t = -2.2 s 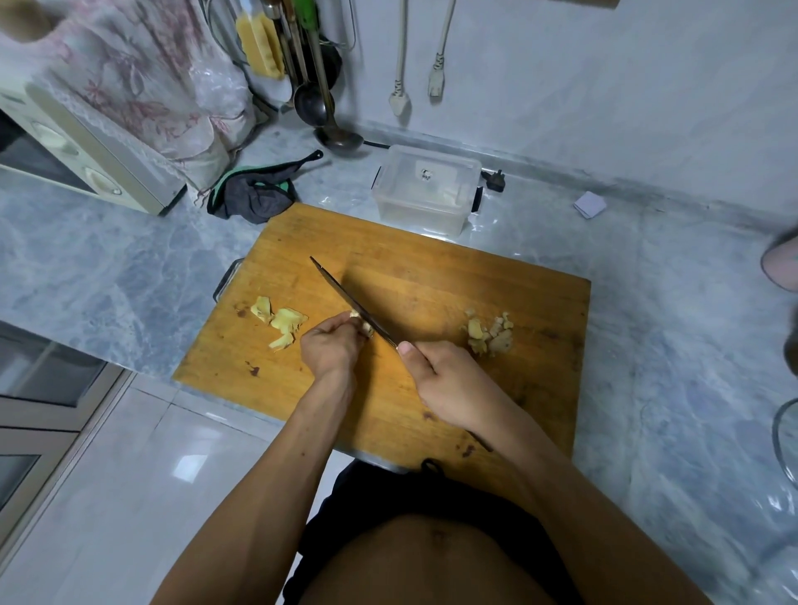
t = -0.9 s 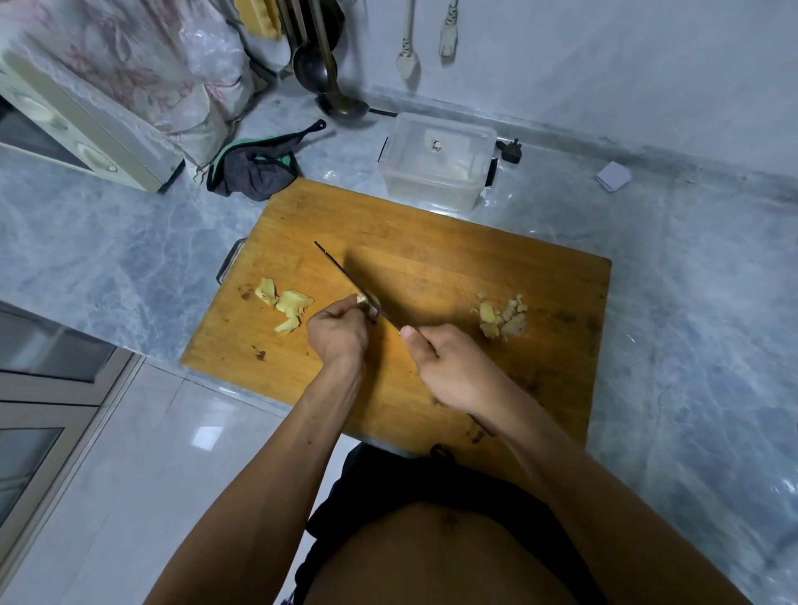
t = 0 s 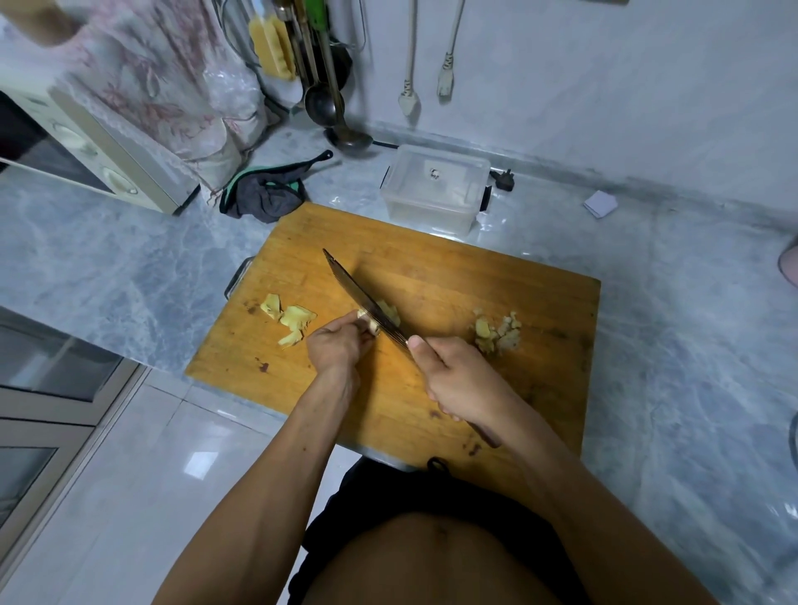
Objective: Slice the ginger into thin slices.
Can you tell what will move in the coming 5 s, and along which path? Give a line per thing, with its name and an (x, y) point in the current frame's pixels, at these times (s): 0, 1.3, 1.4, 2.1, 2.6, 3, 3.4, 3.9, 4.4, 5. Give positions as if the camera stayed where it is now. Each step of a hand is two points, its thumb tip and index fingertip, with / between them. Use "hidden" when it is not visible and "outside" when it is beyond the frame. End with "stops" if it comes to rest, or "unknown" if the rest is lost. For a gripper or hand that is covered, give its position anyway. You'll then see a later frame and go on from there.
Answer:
left hand: (355, 332)/(362, 317) (358, 331)/(366, 314) (357, 333)/(366, 315) (359, 329)/(365, 315) (358, 333)/(367, 315) (360, 331)/(370, 314) (361, 333)/(371, 317) (363, 334)/(371, 318) (363, 333)/(370, 315) (371, 324)/(369, 315)
right hand: (410, 332)/(424, 374) (406, 329)/(423, 373) (405, 330)/(423, 374) (403, 335)/(417, 376) (404, 340)/(419, 378) (403, 339)/(418, 378) (396, 332)/(410, 369) (393, 335)/(405, 371) (397, 338)/(414, 373) (414, 326)/(423, 370)

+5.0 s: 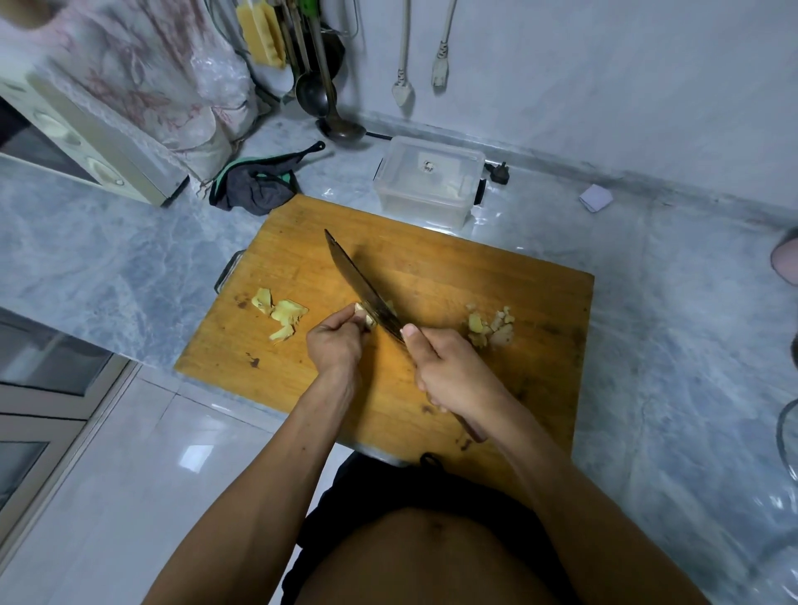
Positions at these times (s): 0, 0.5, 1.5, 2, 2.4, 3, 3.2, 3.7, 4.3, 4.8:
kitchen cleaver: (373, 301) (371, 310) (366, 309) (370, 312) (377, 309) (371, 315) (369, 315) (358, 303) stops
right hand: (406, 322)/(415, 366) (404, 332)/(419, 376) (394, 333)/(405, 376) (395, 337)/(412, 375) (403, 331)/(411, 372) (400, 334)/(412, 377) (398, 336)/(409, 380) (387, 332)/(398, 371) (382, 324)/(392, 364) (383, 332)/(391, 362)

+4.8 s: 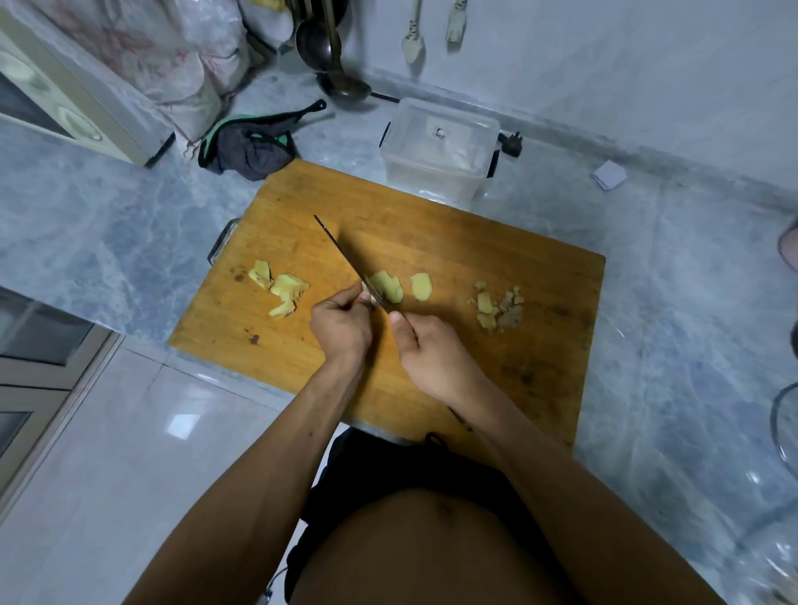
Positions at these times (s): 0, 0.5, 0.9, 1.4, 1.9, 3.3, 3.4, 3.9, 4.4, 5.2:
kitchen cleaver: (364, 282) (377, 282) (377, 288) (376, 284) (375, 289) (371, 282) (379, 293) (383, 288) (380, 296) (388, 290)
right hand: (393, 312)/(404, 344) (408, 308)/(415, 350) (413, 315)/(421, 357) (411, 313)/(421, 357) (408, 317)/(412, 360) (395, 311)/(399, 353) (403, 325)/(408, 369) (415, 324)/(417, 368) (412, 331)/(417, 375) (422, 326)/(423, 373)

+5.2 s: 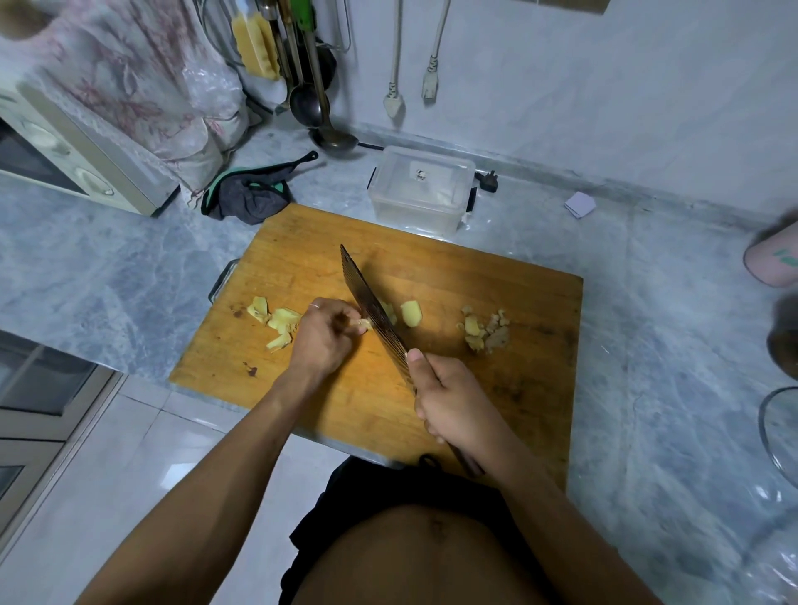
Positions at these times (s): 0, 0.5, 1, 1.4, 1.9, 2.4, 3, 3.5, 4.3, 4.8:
kitchen cleaver: (377, 314) (370, 324) (366, 323) (370, 323) (372, 323) (376, 323) (363, 330) (366, 332) (367, 330) (374, 329)
chunk of ginger: (362, 326) (350, 329) (358, 335) (360, 332) (350, 337) (345, 328) (354, 336) (352, 335) (357, 334) (361, 330)
left hand: (362, 333)/(362, 322) (348, 327)/(347, 328) (346, 335)/(355, 330) (343, 344)/(357, 331) (337, 339)/(340, 320) (335, 335)/(329, 322) (351, 340)/(347, 326) (350, 348)/(346, 337) (356, 339)/(359, 336) (353, 341)/(354, 330)
right hand: (410, 346)/(413, 392) (400, 353)/(410, 395) (396, 348)/(401, 388) (402, 349)/(410, 389) (403, 350)/(407, 390) (406, 349)/(408, 390) (394, 355)/(399, 396) (398, 360)/(408, 401) (400, 358)/(407, 397) (409, 358)/(423, 399)

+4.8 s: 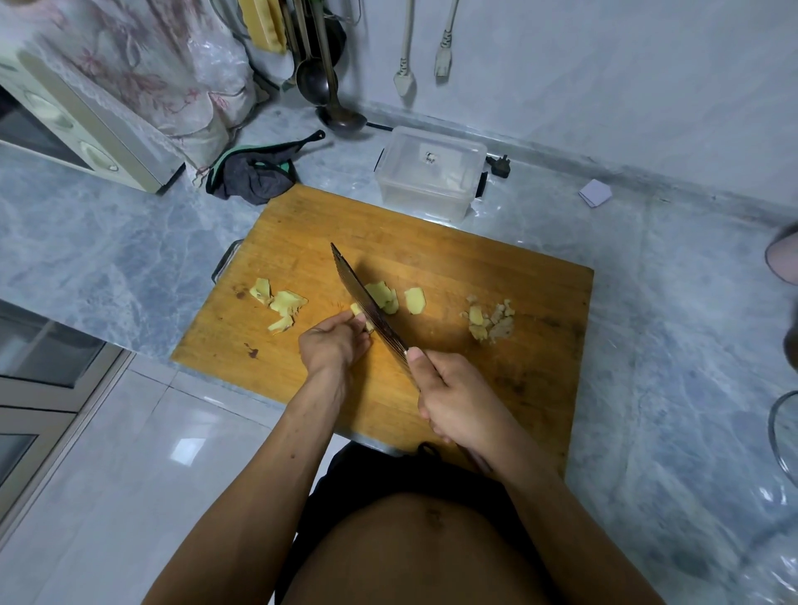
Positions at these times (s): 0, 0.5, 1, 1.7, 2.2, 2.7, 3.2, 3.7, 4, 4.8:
kitchen cleaver: (374, 316) (378, 314) (365, 308) (361, 301) (358, 300) (363, 312) (367, 304) (379, 312) (390, 336) (390, 334)
chunk of ginger: (362, 316) (364, 315) (360, 315) (357, 312) (358, 313) (357, 316) (355, 321) (350, 334) hidden hidden
small bunch of thin ginger slices: hidden hidden hidden hidden hidden hidden hidden (387, 294) (371, 308) (332, 265)
left hand: (354, 327)/(356, 316) (359, 314)/(361, 315) (356, 312)/(359, 315) (353, 310)/(361, 317) (352, 312)/(360, 318) (356, 318)/(366, 322) (344, 325)/(352, 323) (292, 305)/(298, 298) (375, 326)/(377, 294) (341, 263)/(337, 259)
right hand: (408, 346)/(421, 388) (412, 345)/(417, 386) (398, 338)/(408, 378) (390, 333)/(400, 373) (387, 332)/(396, 372) (388, 345)/(398, 380) (395, 328)/(399, 368) (405, 352)/(413, 315) (406, 376)/(404, 329) (421, 375)/(421, 328)

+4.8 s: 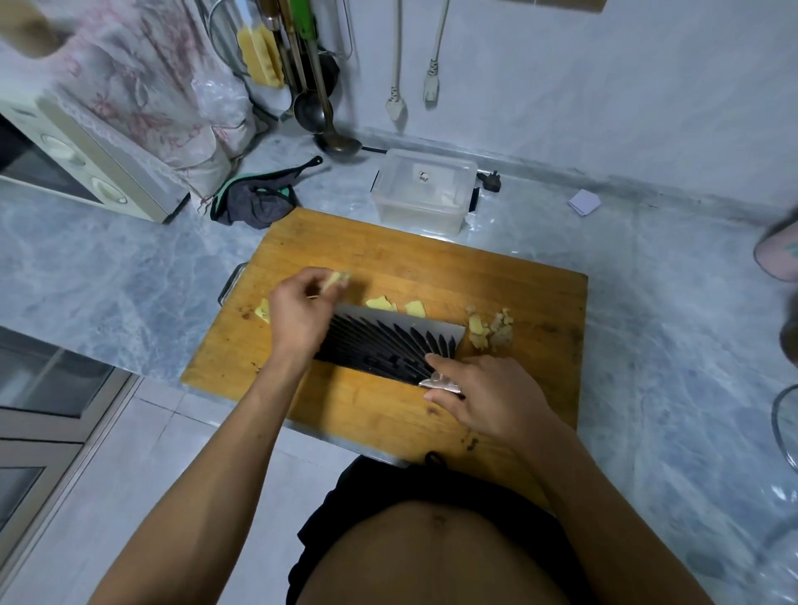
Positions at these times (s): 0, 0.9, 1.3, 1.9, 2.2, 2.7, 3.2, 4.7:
kitchen cleaver: (393, 346) (391, 291) (392, 295) (359, 326) stops
small bunch of thin ginger slices: (334, 282) (365, 304) stops
left hand: (342, 279)/(339, 276) (352, 356)/(355, 329) (350, 338)/(347, 328) (345, 354)/(355, 349) (351, 349)/(358, 345) (346, 353)/(356, 343) (350, 350)/(356, 343) (342, 332)/(350, 330)
right hand: (424, 384)/(422, 339) (429, 334)/(416, 341) (429, 337)/(417, 342) (393, 358)/(391, 383) (393, 354)/(394, 382) (398, 353)/(406, 389) (397, 356)/(412, 395) (396, 356)/(403, 393)

